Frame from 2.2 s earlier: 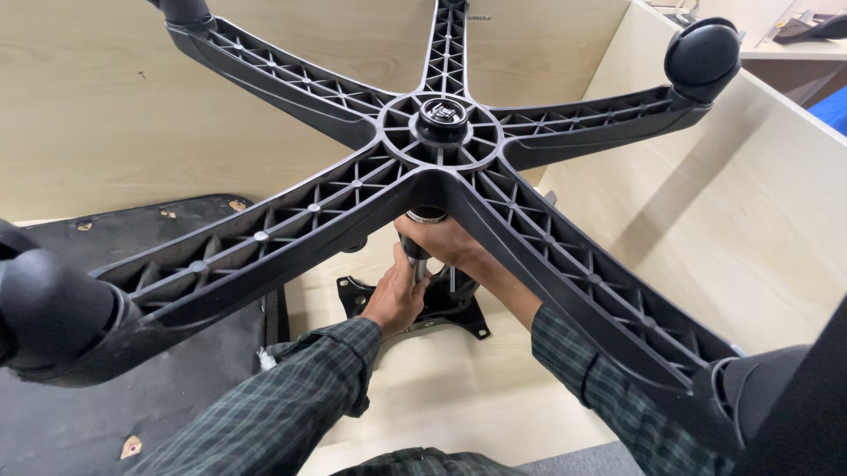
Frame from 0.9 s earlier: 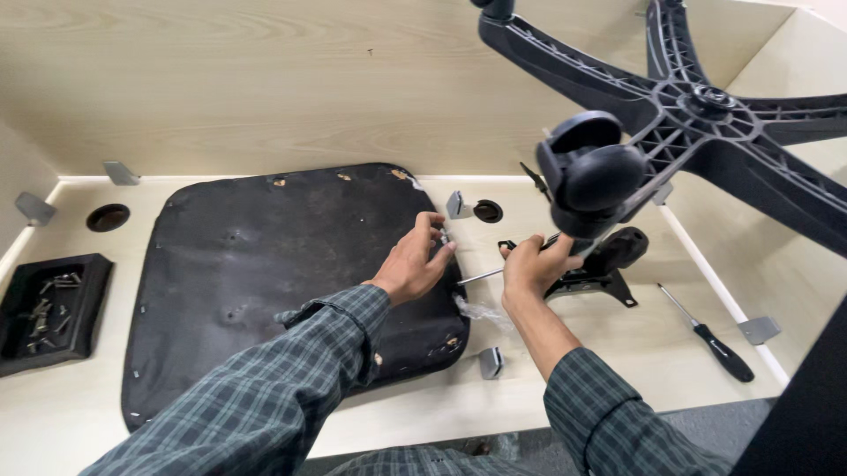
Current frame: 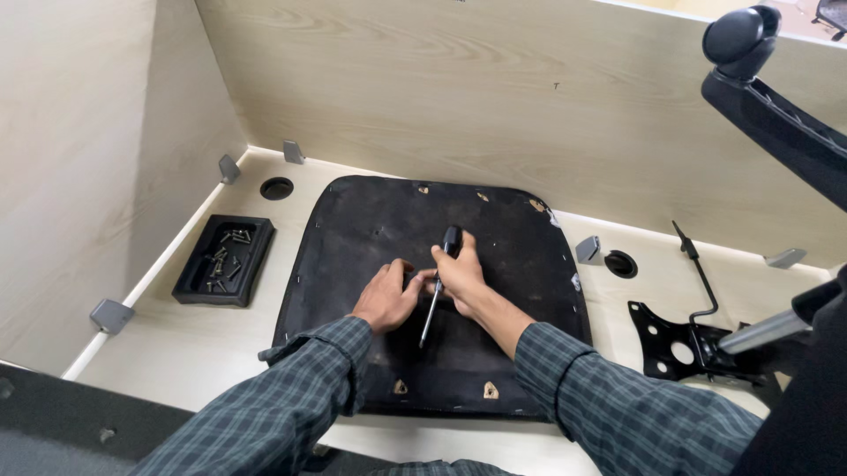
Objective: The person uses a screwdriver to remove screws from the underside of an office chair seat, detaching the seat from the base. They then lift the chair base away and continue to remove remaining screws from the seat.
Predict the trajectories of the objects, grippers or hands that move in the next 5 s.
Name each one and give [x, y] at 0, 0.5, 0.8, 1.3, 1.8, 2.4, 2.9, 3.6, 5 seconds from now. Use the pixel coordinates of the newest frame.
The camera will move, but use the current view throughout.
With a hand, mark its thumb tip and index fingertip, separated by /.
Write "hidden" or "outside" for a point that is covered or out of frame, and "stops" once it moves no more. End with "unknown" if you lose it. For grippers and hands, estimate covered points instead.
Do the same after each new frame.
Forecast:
black chair seat: [430, 294] [427, 296] [429, 290] [418, 278] [411, 272] [405, 273] [405, 273] [405, 273] [419, 276]
black-handled screwdriver: [443, 271] [461, 284] [460, 275] [422, 271] [359, 261] [361, 266] [365, 263] [380, 260] [512, 270]
small metal screw: hidden hidden hidden hidden hidden hidden hidden [327, 217] [343, 251]
left hand: [419, 277]/[406, 266] [409, 286]/[390, 258] [413, 281]/[385, 255] [384, 269]/[374, 241] [261, 233]/[258, 221] [256, 242]/[261, 234] [254, 231]/[255, 226] [335, 215]/[334, 202] [349, 251]/[339, 245]
right hand: [435, 249]/[454, 233] [438, 269]/[453, 250] [432, 278]/[472, 248] [405, 268]/[420, 245] [337, 262]/[350, 246] [342, 268]/[353, 260] [346, 264]/[352, 260] [352, 248]/[360, 243] [493, 268]/[515, 262]

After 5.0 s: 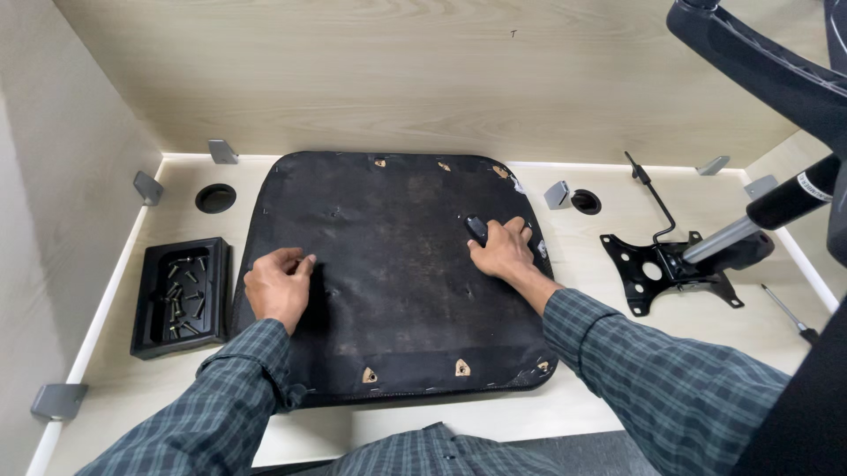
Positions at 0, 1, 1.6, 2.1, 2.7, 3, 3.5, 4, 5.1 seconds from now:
black chair seat: [394, 271] [403, 283] [405, 286] [391, 294] [388, 299] [391, 301] [402, 310] [403, 298] [375, 287]
black-handled screwdriver: [488, 243] [517, 256] [507, 250] [485, 281] [484, 224] [493, 228] [518, 285] [499, 253] [483, 261]
left hand: [310, 259]/[296, 254] [315, 257]/[306, 242] [332, 301]/[327, 278] [304, 286]/[301, 262] [323, 302]/[313, 279] [323, 294]/[317, 271] [326, 264]/[331, 244] [355, 280]/[353, 259] [341, 247]/[340, 229]
right hand: [469, 246]/[489, 234] [507, 265]/[521, 244] [509, 263]/[513, 245] [488, 295]/[493, 275] [480, 236]/[480, 213] [493, 240]/[491, 224] [532, 302]/[531, 296] [495, 264]/[500, 243] [473, 271]/[488, 255]

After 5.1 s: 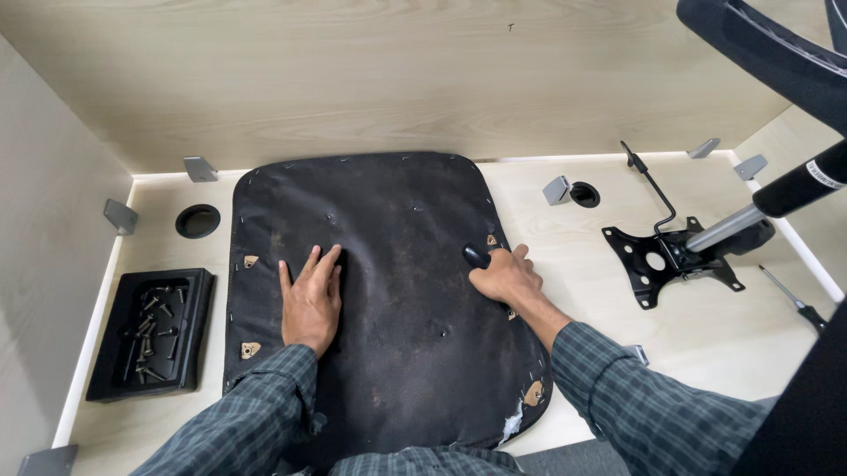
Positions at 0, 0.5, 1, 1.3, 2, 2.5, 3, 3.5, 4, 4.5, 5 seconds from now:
black-handled screwdriver: [488, 266] [496, 272] [457, 253] [355, 200] [239, 209] [231, 215] [232, 210] [218, 202] stops
small metal screw: hidden [320, 276] [247, 263] [236, 263] [232, 258] [234, 257] [237, 255] [235, 254] [236, 255] [249, 261] [245, 259]
left hand: [337, 268]/[334, 248] [329, 279]/[319, 272] [255, 267]/[236, 255] [241, 263]/[231, 258] [238, 259]/[225, 262] [243, 258]/[229, 254] [238, 260]/[230, 251] [239, 258]/[229, 252] [241, 258]/[229, 251] [255, 265]/[243, 257] [246, 263]/[240, 252]
right hand: [480, 278]/[493, 258] [488, 285]/[500, 264] [441, 260]/[454, 243] [325, 202]/[350, 203] [223, 207]/[253, 176] [217, 214]/[234, 172] [212, 214]/[225, 172] [198, 204]/[213, 163] [200, 209]/[215, 168] [199, 210]/[213, 169] [198, 210]/[205, 172]

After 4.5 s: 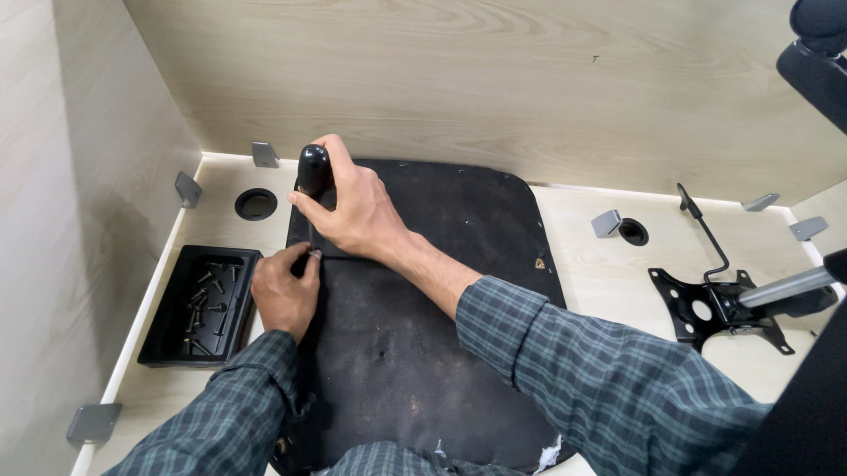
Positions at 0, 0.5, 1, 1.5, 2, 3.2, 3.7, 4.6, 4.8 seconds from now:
black-handled screwdriver: [312, 192] [314, 194] [314, 187] [309, 189] [317, 187] [290, 192] [309, 210] [297, 193] [346, 171]
right hand: [293, 195]/[312, 159] [294, 195]/[307, 161] [289, 186]/[307, 153] [285, 187]/[299, 156] [298, 183]/[312, 151] [281, 205]/[285, 170] [280, 216]/[291, 193] [266, 200]/[302, 192] [316, 167]/[328, 175]

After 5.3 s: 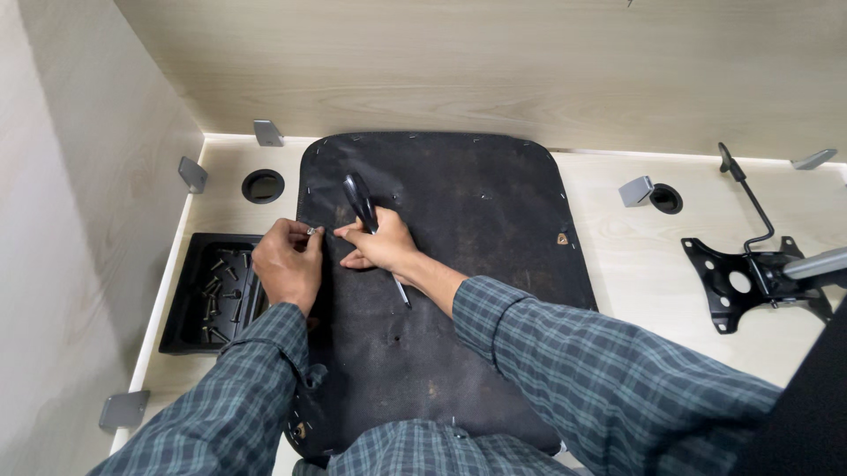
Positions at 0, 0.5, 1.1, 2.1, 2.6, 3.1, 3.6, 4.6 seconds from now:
left hand: [316, 232]/[304, 235] [317, 229]/[307, 227] [314, 232]/[301, 222] [320, 235]/[302, 219] [315, 231]/[306, 225] [316, 233]/[302, 211] [315, 236]/[277, 207] [317, 237]/[298, 218]

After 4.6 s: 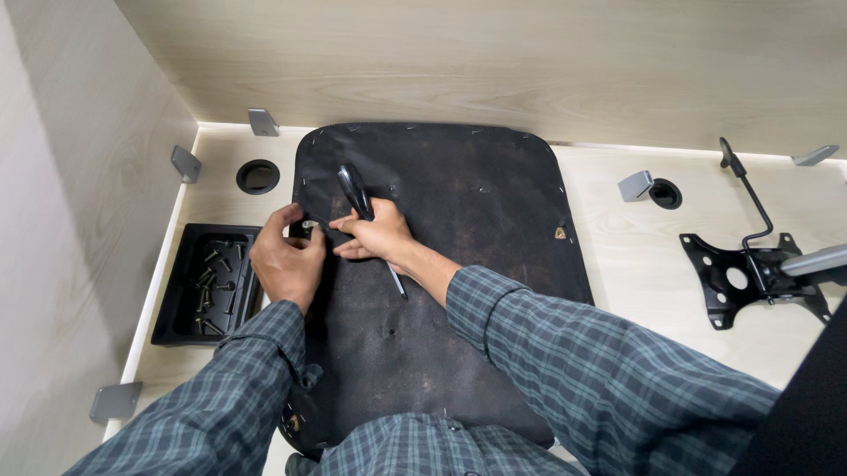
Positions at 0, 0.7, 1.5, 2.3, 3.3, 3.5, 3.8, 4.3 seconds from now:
black-handled screwdriver: [369, 223] [370, 224] [371, 225] [370, 226] [303, 176] [306, 177] [309, 167] [305, 184]
right hand: [344, 219]/[354, 220] [342, 219]/[353, 221] [345, 223]/[356, 221] [344, 224]/[355, 223] [280, 174]/[303, 185] [284, 173]/[305, 185] [288, 164]/[305, 166] [290, 187]/[301, 181]

